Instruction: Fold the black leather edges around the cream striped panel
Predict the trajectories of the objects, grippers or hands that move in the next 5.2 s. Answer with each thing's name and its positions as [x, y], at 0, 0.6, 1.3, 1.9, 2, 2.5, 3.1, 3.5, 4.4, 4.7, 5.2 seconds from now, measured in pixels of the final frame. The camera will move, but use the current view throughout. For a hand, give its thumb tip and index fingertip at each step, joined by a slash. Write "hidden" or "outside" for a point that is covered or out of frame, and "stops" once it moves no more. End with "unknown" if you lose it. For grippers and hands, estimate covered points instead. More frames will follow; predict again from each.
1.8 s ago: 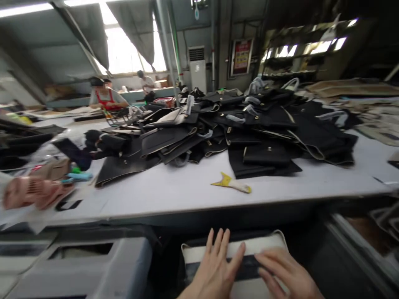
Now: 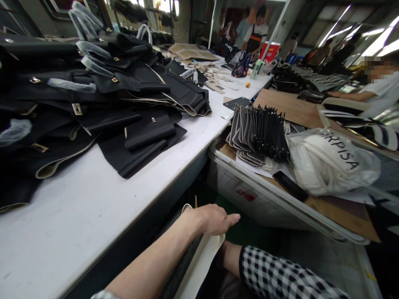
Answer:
black leather bag with cream striped panel: [189, 266] [185, 263] [187, 253] [186, 252] [185, 253] [185, 252] [177, 266] [174, 293] [176, 274] [177, 271] [181, 258]
yellow forked scraper tool: [196, 202] [247, 217] [237, 250] [235, 253] [234, 253] [232, 255] [217, 257] [207, 263] [222, 228] [219, 222] [177, 203]
left hand: [241, 215]/[225, 229] [246, 220]/[230, 230] [217, 240]/[229, 210] [219, 236]/[221, 228] [218, 235]/[218, 231] [216, 235]/[220, 232] [222, 217]/[209, 213] [226, 238]/[210, 223] [210, 220]/[203, 212] [206, 221]/[199, 200] [184, 214]/[190, 212]
right hand: [201, 244]/[199, 240] [241, 227]/[239, 220] [230, 238]/[242, 250] [224, 237]/[235, 253] [223, 237]/[233, 254] [217, 235]/[226, 255] [212, 236]/[220, 270] [211, 241]/[204, 266] [216, 227]/[212, 225] [214, 227]/[207, 222] [184, 209]/[181, 222]

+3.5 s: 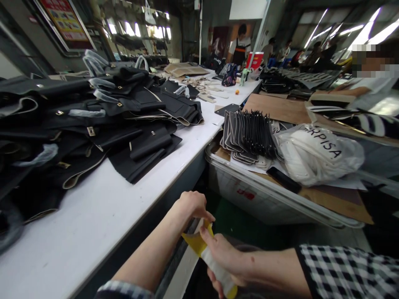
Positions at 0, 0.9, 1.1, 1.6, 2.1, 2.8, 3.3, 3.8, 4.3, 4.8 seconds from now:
black leather bag with cream striped panel: [175, 267] [177, 255] [177, 251] [180, 242] [185, 240] [184, 242] [183, 237] [184, 237] [183, 239] [183, 248]
yellow forked scraper tool: [207, 253] [219, 219] [214, 214] [176, 202] [176, 204] [197, 195] [192, 193] [194, 195] [196, 198] [200, 204]
left hand: [216, 222]/[204, 214] [203, 210]/[198, 205] [200, 211]/[194, 195] [180, 205]/[187, 206] [179, 205]/[183, 215] [182, 207]/[175, 198] [181, 205]/[183, 208] [181, 205]/[182, 214] stops
right hand: [206, 229]/[202, 250] [209, 216]/[207, 217] [205, 214]/[202, 213] [182, 204]/[181, 216] [179, 216]/[183, 228] [188, 194]/[198, 197] [174, 196]/[186, 190] [174, 197]/[187, 194] [175, 197]/[189, 194] [181, 198]/[192, 200]

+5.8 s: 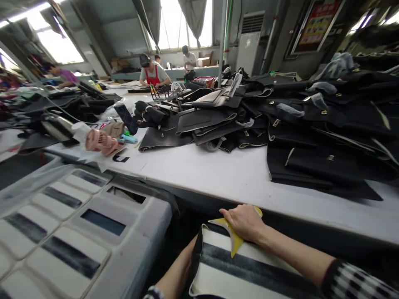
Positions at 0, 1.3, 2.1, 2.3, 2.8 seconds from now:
black leather bag with cream striped panel: hidden [235, 262] [235, 261] [238, 261] [246, 268]
yellow forked scraper tool: [236, 232] [205, 221] [208, 225] [208, 225] [217, 231]
right hand: [221, 210]/[233, 222] [187, 217]/[202, 216] [188, 221]/[202, 219] [188, 221]/[203, 219] [194, 225]/[210, 225]

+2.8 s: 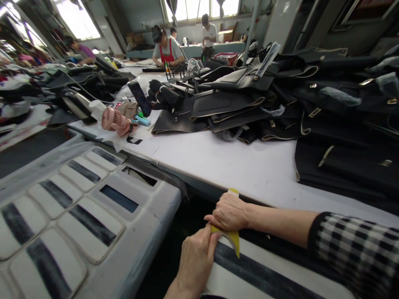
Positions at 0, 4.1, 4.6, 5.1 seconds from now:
black leather bag with cream striped panel: [265, 278] outside [283, 298] [284, 296]
yellow forked scraper tool: [230, 228] outside outside outside
left hand: [220, 232]/[220, 234] [225, 261]/[228, 270] [226, 252]/[226, 266] [225, 246]/[232, 241]
right hand: [206, 218]/[223, 220] [197, 294]/[181, 295] unknown

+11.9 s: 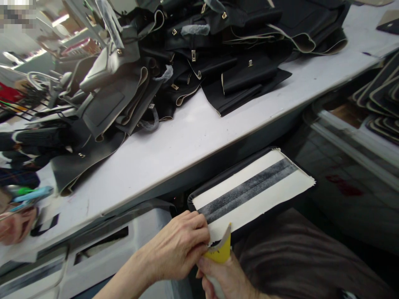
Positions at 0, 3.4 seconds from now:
black leather bag with cream striped panel: [248, 191] [257, 196]
yellow forked scraper tool: [218, 258] [249, 134]
left hand: [207, 245]/[204, 253] [183, 240]/[185, 221]
right hand: [198, 252]/[200, 276] [254, 143]/[250, 140]

